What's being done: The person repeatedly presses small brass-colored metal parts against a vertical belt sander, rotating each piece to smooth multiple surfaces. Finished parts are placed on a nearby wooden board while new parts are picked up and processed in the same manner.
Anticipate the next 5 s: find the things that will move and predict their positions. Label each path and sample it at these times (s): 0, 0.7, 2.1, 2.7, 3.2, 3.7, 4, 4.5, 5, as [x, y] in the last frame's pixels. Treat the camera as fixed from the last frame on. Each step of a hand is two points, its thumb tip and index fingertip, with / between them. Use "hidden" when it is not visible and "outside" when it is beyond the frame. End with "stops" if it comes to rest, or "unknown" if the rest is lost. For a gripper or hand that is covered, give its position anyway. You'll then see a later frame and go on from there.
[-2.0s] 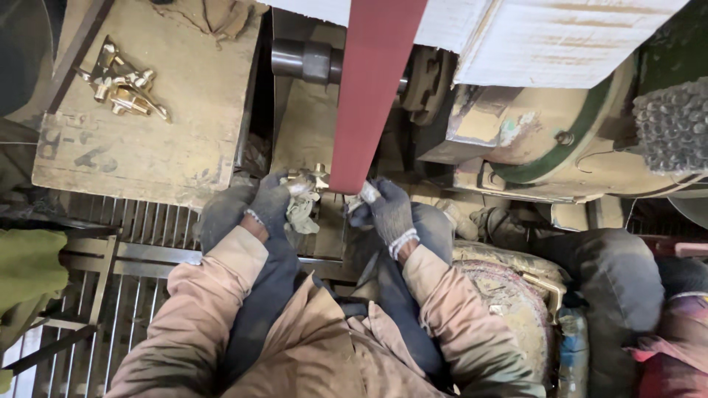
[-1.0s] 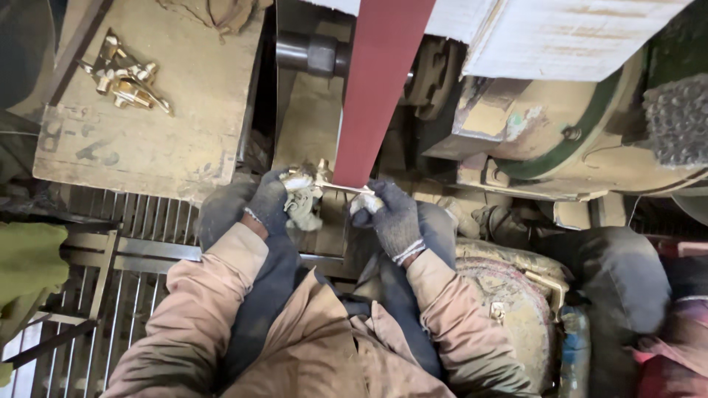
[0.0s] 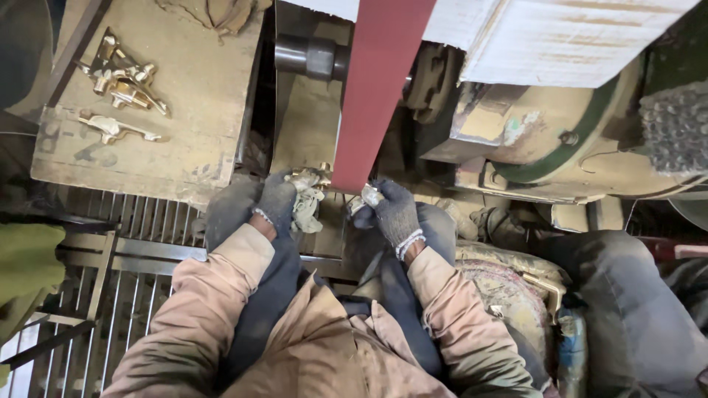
brass tap body: [330, 184] [350, 268] [352, 299] [354, 209] [352, 195] [332, 189] [330, 189] [333, 184] [348, 192]
crumpled grey-green rag: [306, 207] [299, 306] [305, 288] [311, 221] [315, 215] [316, 211] [315, 211] [319, 211] [320, 215]
left hand: [314, 172]/[318, 168] [314, 290]/[320, 253] [318, 293]/[333, 263] [326, 226]/[329, 197] [328, 198]/[333, 188] [330, 189]/[336, 189] [328, 187]/[334, 187] [333, 189]/[338, 183] [330, 196]/[337, 190]
right hand: [361, 186]/[359, 190] [395, 273]/[389, 232] [377, 311]/[359, 281] [372, 221]/[377, 197] [369, 196]/[370, 179] [366, 183]/[367, 185] [367, 177]/[368, 183] [372, 175]/[370, 176] [380, 185]/[374, 178]

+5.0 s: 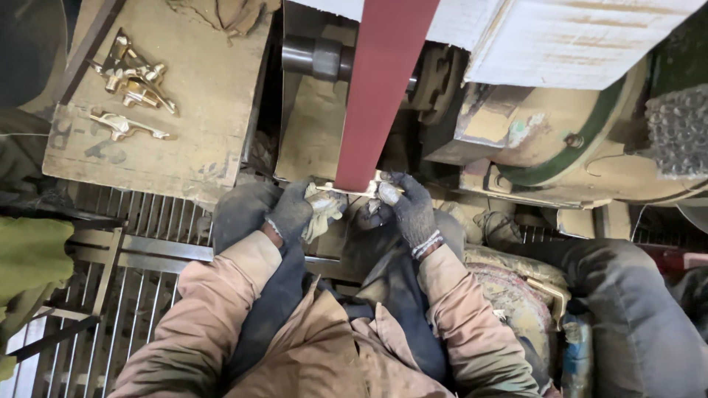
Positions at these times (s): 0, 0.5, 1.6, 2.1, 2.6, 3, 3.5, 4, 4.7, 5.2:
brass tap body: [352, 190] [357, 191] [371, 201] [361, 198] [354, 191] [350, 225] [371, 272] [455, 289] [481, 323] [480, 301]
crumpled grey-green rag: [323, 213] [326, 217] [329, 216] [318, 221] [318, 212] [309, 233] [327, 266] [326, 250] [325, 243] [239, 195]
left hand: [334, 194]/[341, 189] [339, 198]/[343, 195] [342, 196]/[349, 192] [326, 205]/[335, 197] [325, 188]/[334, 189] [321, 217]/[330, 206] [345, 259]/[365, 236] [336, 246]/[349, 230] [336, 240]/[345, 227] [248, 188]/[243, 165]
right hand: [384, 184]/[378, 177] [386, 173]/[381, 183] [398, 211]/[401, 193] [384, 205]/[382, 189] [381, 180]/[375, 182] [374, 252]/[366, 242] [383, 329]/[380, 279] [465, 329]/[469, 301] [492, 334]/[503, 324] [394, 261]/[399, 238]

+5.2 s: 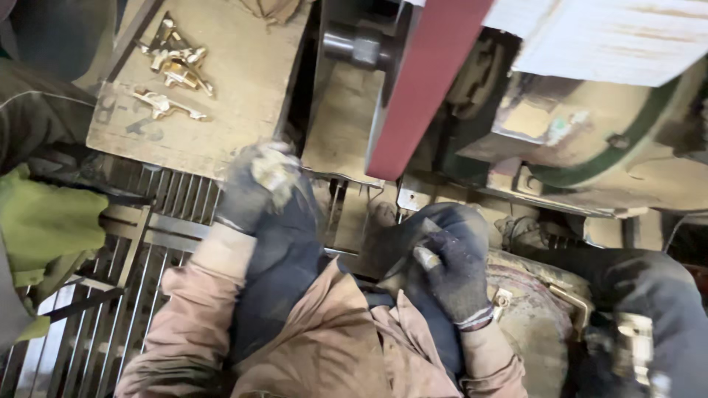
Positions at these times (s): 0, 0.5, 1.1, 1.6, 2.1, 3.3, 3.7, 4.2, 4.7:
brass tap body: [169, 106] [153, 98] [166, 118] [345, 268] [410, 258] [388, 188] [388, 184] [387, 182] [379, 184]
crumpled grey-green rag: [274, 174] [215, 149] [129, 113] [321, 284] [357, 264] [356, 206] [357, 206] [359, 211] [357, 217]
left hand: [283, 168]/[280, 145] [198, 112]/[199, 94] [149, 113]/[141, 96] [338, 258]/[354, 258] [352, 230]/[355, 246] [374, 199]/[377, 173] [375, 198]/[377, 172] [379, 202]/[379, 195] [377, 204]/[380, 198]
right hand: [422, 248]/[429, 227] [419, 233]/[422, 221] [423, 241]/[427, 224] [352, 289]/[358, 257] [413, 273]/[412, 254] [410, 205]/[422, 191] [407, 190]/[419, 178] [404, 168]/[413, 149] [403, 141]/[399, 135]

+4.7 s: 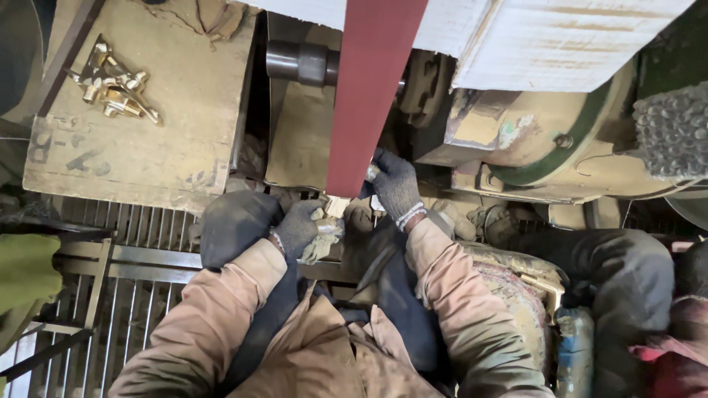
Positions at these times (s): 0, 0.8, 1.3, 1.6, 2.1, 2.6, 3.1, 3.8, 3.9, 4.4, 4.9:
brass tap body: [342, 199] [341, 203] [350, 273] [351, 284] [328, 250] [317, 195] [320, 184] [309, 187] [310, 183] [317, 187] [318, 220]
crumpled grey-green rag: [322, 238] [317, 236] [297, 268] [297, 274] [290, 256] [291, 215] [301, 214] [285, 210] [283, 209] [294, 213] [288, 244]
left hand: [340, 221]/[344, 215] [335, 213]/[341, 213] [312, 275]/[326, 240] [303, 286]/[321, 241] [299, 261]/[308, 225] [306, 190]/[309, 165] [310, 180]/[314, 175] [298, 164]/[300, 162] [295, 165]/[299, 159] [306, 164]/[312, 166] [296, 218]/[304, 205]
right hand: [358, 158]/[354, 151] [353, 165]/[348, 174] [375, 303]/[389, 270] [380, 322]/[394, 293] [371, 274]/[376, 258] [353, 208]/[352, 192] [357, 184]/[353, 187] [340, 180]/[335, 178] [342, 183]/[339, 181] [354, 194]/[351, 185] [358, 235]/[357, 222]

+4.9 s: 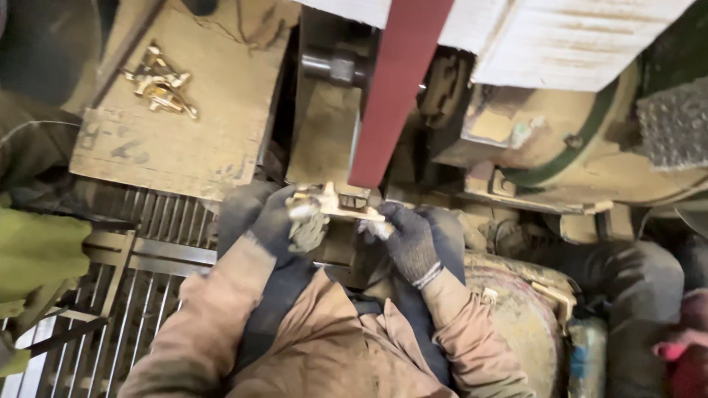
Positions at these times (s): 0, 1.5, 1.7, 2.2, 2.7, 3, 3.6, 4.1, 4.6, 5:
brass tap body: [336, 208] [343, 182] [339, 183] [349, 238] [369, 256] [388, 272] [379, 281] [368, 211] [368, 194] [365, 188]
crumpled grey-green rag: [308, 229] [320, 211] [320, 213] [314, 264] [333, 294] [332, 293] [328, 285] [321, 225] [328, 212] [331, 212]
left hand: [316, 204]/[324, 194] [327, 172]/[336, 171] [328, 167]/[337, 174] [320, 249]/[328, 219] [348, 282]/[349, 245] [338, 271]/[355, 261] [337, 288]/[346, 258] [334, 227]/[338, 211] [339, 199]/[341, 188] [347, 187]/[351, 183]
right hand: [373, 223]/[372, 212] [374, 190]/[372, 191] [370, 191]/[369, 193] [391, 250]/[389, 225] [421, 269]/[398, 234] [407, 270]/[385, 263] [397, 301]/[399, 277] [384, 227]/[389, 203] [382, 195]/[381, 175] [383, 182]/[387, 178]

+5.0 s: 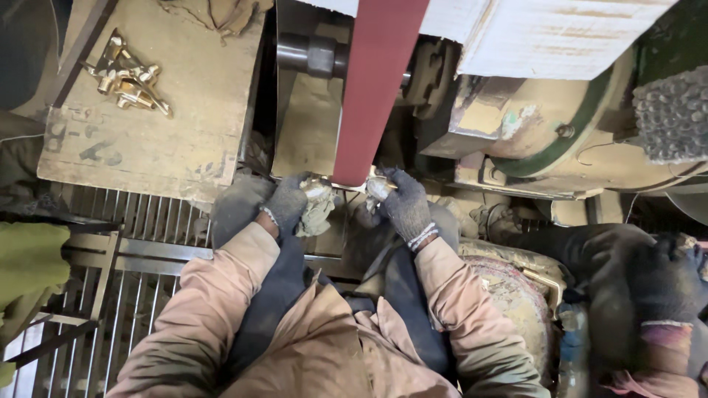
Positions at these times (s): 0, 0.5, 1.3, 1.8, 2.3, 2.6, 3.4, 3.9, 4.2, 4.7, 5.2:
brass tap body: [350, 186] [345, 185] [350, 188] [357, 187] [367, 235] [372, 250] [370, 196] [356, 188] [348, 187] [343, 224] [381, 260]
crumpled grey-green rag: [315, 211] [317, 212] [316, 213] [321, 213] [320, 248] [320, 260] [325, 212] [315, 212] [316, 212] [306, 225] [309, 234]
left hand: [331, 185]/[336, 180] [327, 182]/[332, 183] [326, 192]/[331, 183] [334, 189]/[335, 195] [332, 236]/[342, 221] [329, 253]/[345, 227] [336, 198]/[343, 188] [324, 192]/[332, 186] [325, 187]/[332, 183] [319, 212]/[327, 198] [317, 223]/[330, 211]
right hand: [368, 180]/[372, 174] [370, 170]/[370, 174] [379, 179]/[375, 174] [383, 169]/[372, 177] [394, 247]/[387, 232] [396, 268]/[397, 247] [391, 203]/[389, 187] [377, 186]/[373, 174] [373, 178]/[373, 183] [363, 248]/[354, 238] [390, 310]/[386, 269]

